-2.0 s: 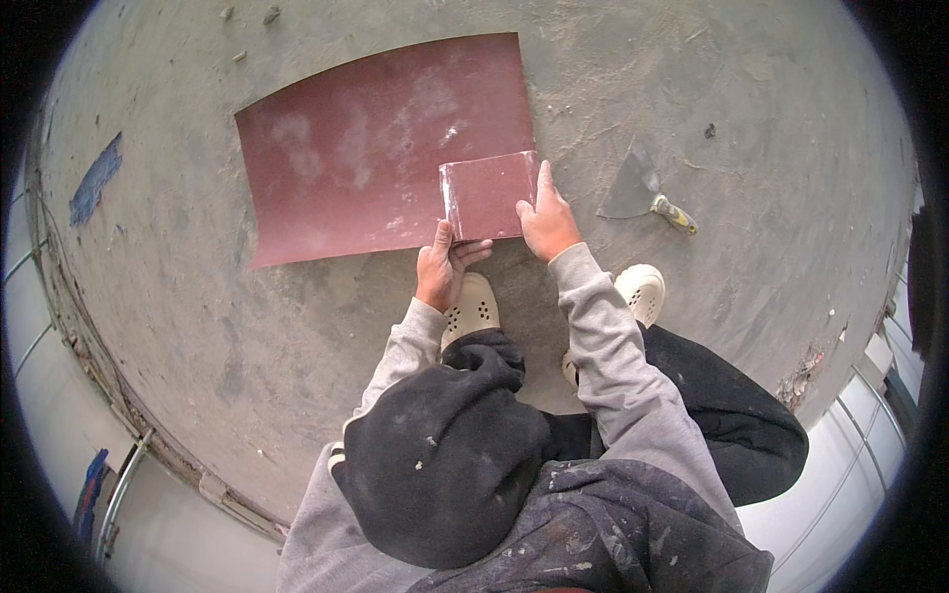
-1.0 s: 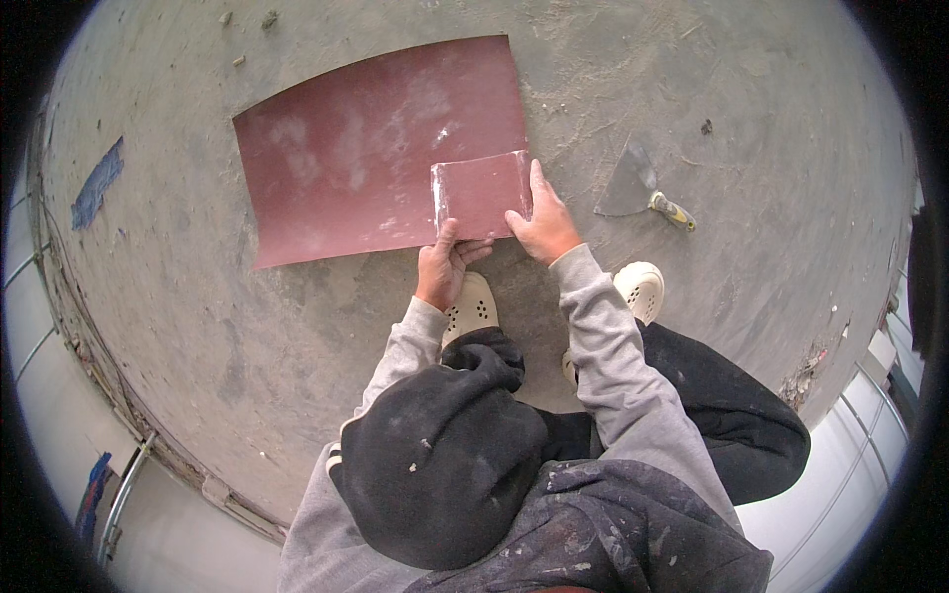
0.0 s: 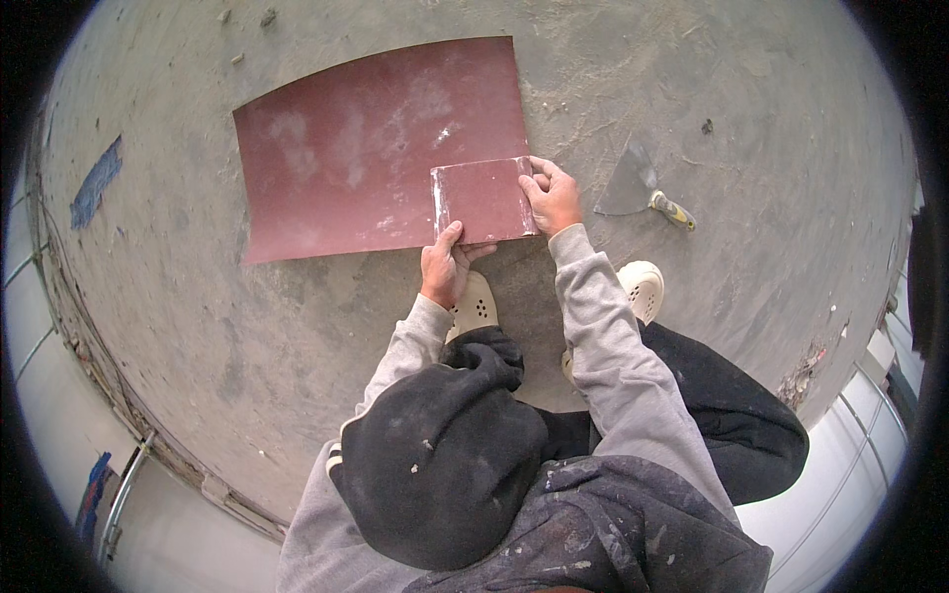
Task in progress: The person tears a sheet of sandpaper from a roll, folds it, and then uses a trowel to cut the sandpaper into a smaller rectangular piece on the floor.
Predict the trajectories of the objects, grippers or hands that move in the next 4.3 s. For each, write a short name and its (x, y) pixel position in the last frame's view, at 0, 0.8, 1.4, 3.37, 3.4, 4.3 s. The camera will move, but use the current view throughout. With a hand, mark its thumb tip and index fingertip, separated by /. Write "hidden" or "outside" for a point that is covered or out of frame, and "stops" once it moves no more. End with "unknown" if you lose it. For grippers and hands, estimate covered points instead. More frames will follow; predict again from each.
small worn maroon sandpaper piece: (483, 200) (480, 199) (470, 213) stops
left hand: (453, 222)/(472, 219) (448, 217)/(466, 215) (453, 218)/(454, 213) (446, 217)/(449, 209) (444, 217)/(448, 208) (445, 212)/(460, 216)
right hand: (522, 181)/(531, 158) (514, 203)/(519, 219) (504, 223)/(509, 211) (476, 196)/(486, 166) (476, 195)/(486, 166) (488, 186)/(505, 156)

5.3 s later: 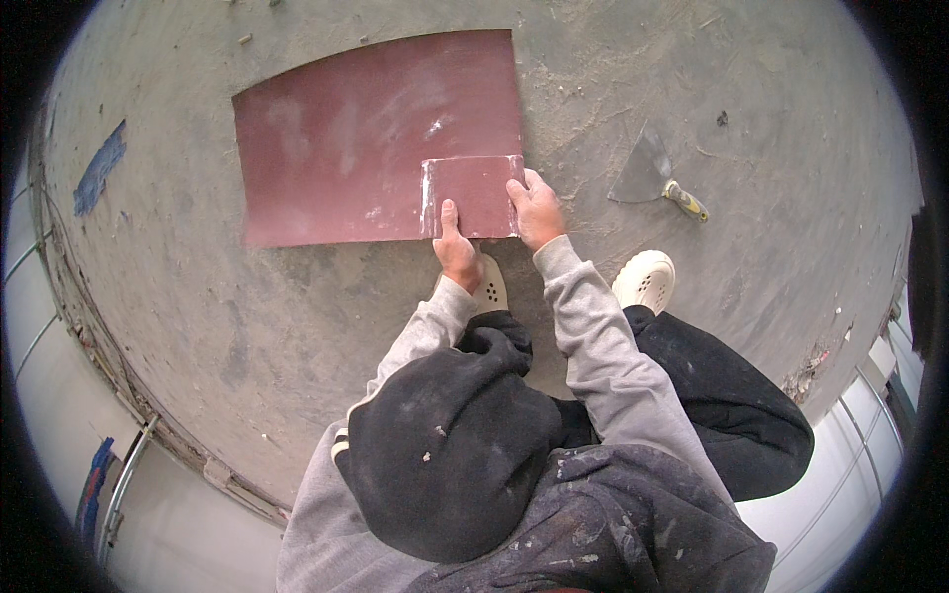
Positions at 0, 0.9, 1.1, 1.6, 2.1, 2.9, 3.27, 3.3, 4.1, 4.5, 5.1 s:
large maroon sandpaper sheet with tan backing: (380, 142) (381, 145) (381, 144) (382, 148) (382, 147) (381, 149) (376, 146) (374, 145) (396, 66) (369, 24) (803, 23)
small worn maroon sandpaper piece: (472, 196) (488, 191) (484, 194) (484, 190) (488, 187) (487, 181) (481, 184) (481, 185) (534, 130) (588, 42) hidden
left hand: (450, 203)/(461, 195) (458, 202)/(469, 203) (449, 205)/(457, 204) (452, 205)/(461, 202) (454, 205)/(463, 202) (458, 204)/(474, 204) (446, 200)/(465, 201) (444, 199)/(463, 201) (439, 102)/(471, 124) outside/(524, 44) unknown
right hand: (510, 182)/(507, 175) (522, 178)/(544, 152) (521, 186)/(546, 158) (523, 177)/(543, 140) (525, 182)/(543, 151) (527, 175)/(539, 140) (522, 186)/(522, 154) (523, 188)/(521, 155) (629, 201)/(619, 101) (671, 102)/(643, 36) unknown

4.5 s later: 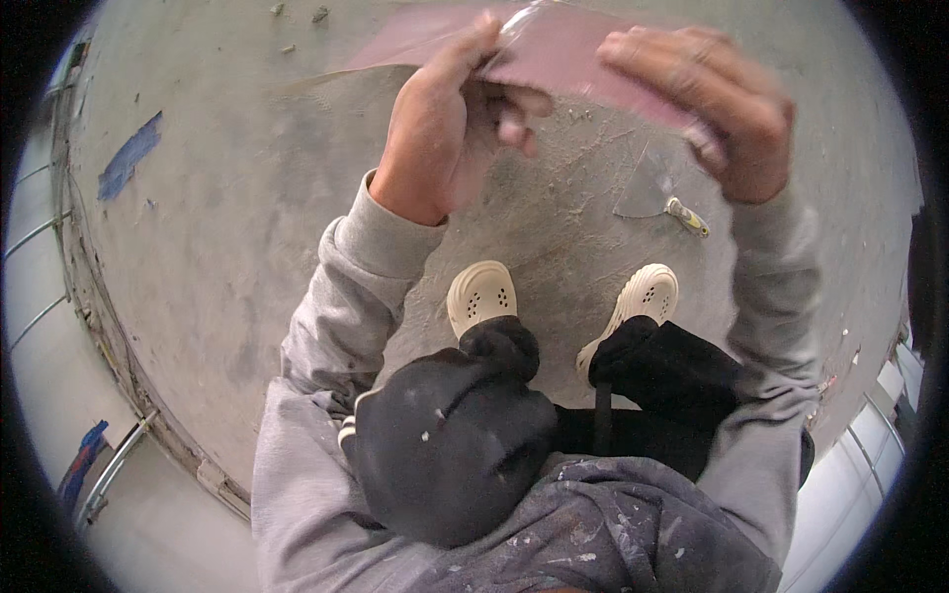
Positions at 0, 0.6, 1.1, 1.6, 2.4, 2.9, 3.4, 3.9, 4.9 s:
large maroon sandpaper sheet with tan backing: (423, 37) (728, 17) (694, 25) (608, 71) (504, 113) outside outside (766, 11) outside
small worn maroon sandpaper piece: (578, 56) hidden hidden hidden outside outside outside outside outside
left hand: (479, 21)/(533, 61) outside outside outside outside outside outside outside outside

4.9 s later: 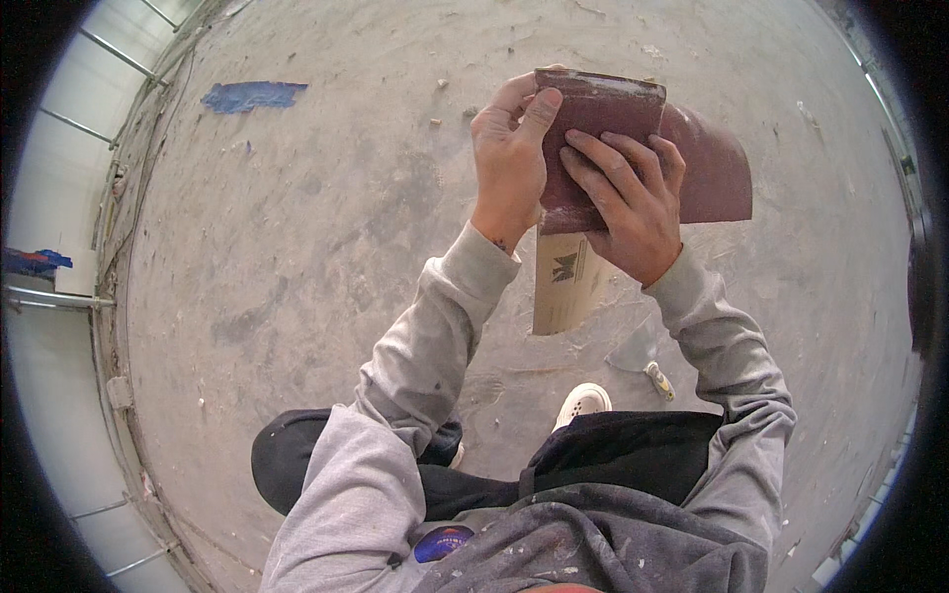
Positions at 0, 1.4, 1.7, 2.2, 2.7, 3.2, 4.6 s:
large maroon sandpaper sheet with tan backing: (704, 170) (657, 253) (646, 249) (640, 233) (590, 228) (581, 217) (622, 235)
small worn maroon sandpaper piece: (601, 148) (604, 204) (648, 158) (653, 145) (641, 159) (632, 155) (633, 154)
left hand: (554, 91)/(563, 79) (612, 149)/(595, 116) (591, 151)/(572, 122) (590, 140)/(580, 139) (590, 159)/(569, 159) (572, 156)/(552, 159) (572, 164)/(566, 155)
right hand: (570, 218)/(570, 156) (622, 145)/(616, 136) (691, 100)/(681, 102) (707, 94)/(694, 93) (685, 99)/(670, 103) (678, 102)/(667, 101) (677, 101)/(667, 99)

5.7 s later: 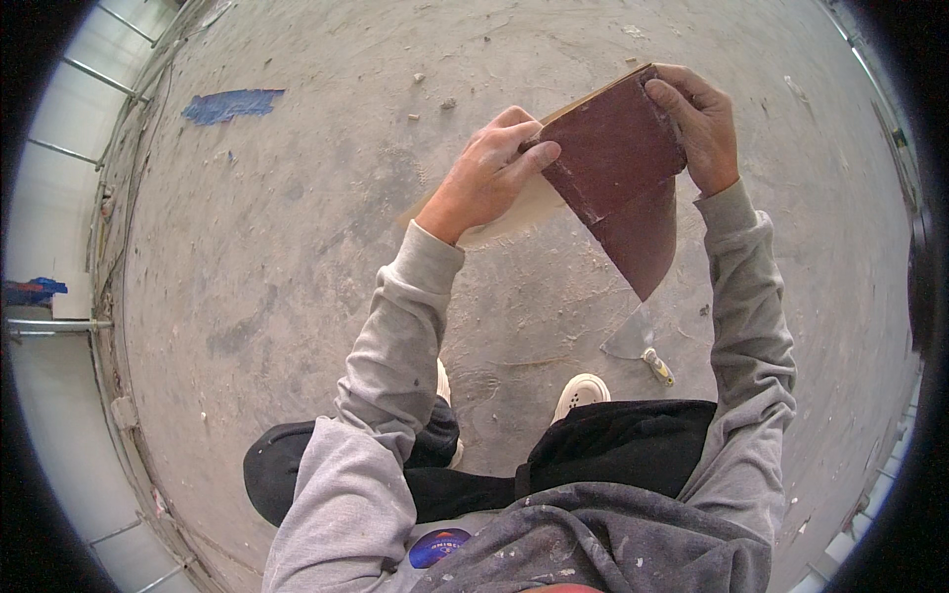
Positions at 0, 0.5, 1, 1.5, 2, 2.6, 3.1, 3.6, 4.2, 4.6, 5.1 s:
large maroon sandpaper sheet with tan backing: (615, 230) (614, 235) (606, 232) (607, 235) (557, 211) (588, 225) (608, 217) (623, 224) (619, 227) (472, 115) (502, 190)
small worn maroon sandpaper piece: (611, 144) (611, 153) (605, 154) (605, 156) (621, 153) (609, 139) (614, 137) (613, 148) (620, 147) (632, 133) (762, 162)
left hand: (553, 148)/(546, 155) (554, 155)/(548, 158) (550, 156)/(536, 159) (551, 156)/(535, 159) (563, 156)/(547, 155) (551, 129)/(529, 118) (547, 142)/(527, 114) (564, 151)/(554, 139) (569, 146)/(543, 136) (612, 137)/(593, 113) (730, 222)/(730, 169)
right hand: (649, 83)/(641, 76) (652, 83)/(636, 91) (651, 86)/(649, 107) (651, 81)/(636, 86) (665, 82)/(650, 92) (671, 81)/(649, 84) (673, 75)/(654, 76) (666, 79)/(649, 77) (672, 75)/(653, 76) (683, 75)/(658, 72) (664, 120)/(639, 121)

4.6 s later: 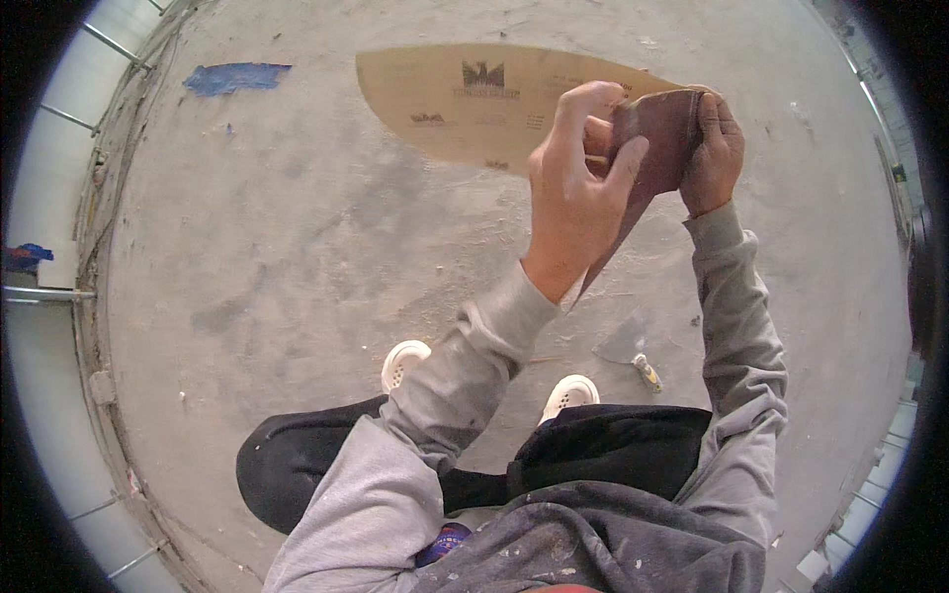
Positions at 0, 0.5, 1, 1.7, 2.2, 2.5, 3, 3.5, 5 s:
large maroon sandpaper sheet with tan backing: (504, 107) (529, 185) (482, 243) (507, 255) (512, 220) (523, 247) (534, 249) (499, 229) (537, 243)
small worn maroon sandpaper piece: (660, 144) (780, 187) (733, 260) (672, 247) hidden hidden hidden hidden hidden
left hand: (646, 146)/(630, 121) (750, 239)/(755, 191) (753, 240)/(753, 177) (602, 147)/(630, 135) (543, 76)/(549, 68) (549, 111)/(545, 105) (583, 134)/(565, 127) (531, 110)/(523, 104) (544, 163)/(520, 150)
right hand: (710, 95)/(686, 89) (689, 135)/(665, 133) (668, 163)/(646, 161) (625, 123)/(597, 120) (686, 106)/(653, 69) (653, 132)/(646, 58) (668, 147)/(659, 79) (647, 164)/(649, 106) (652, 147)/(622, 102)

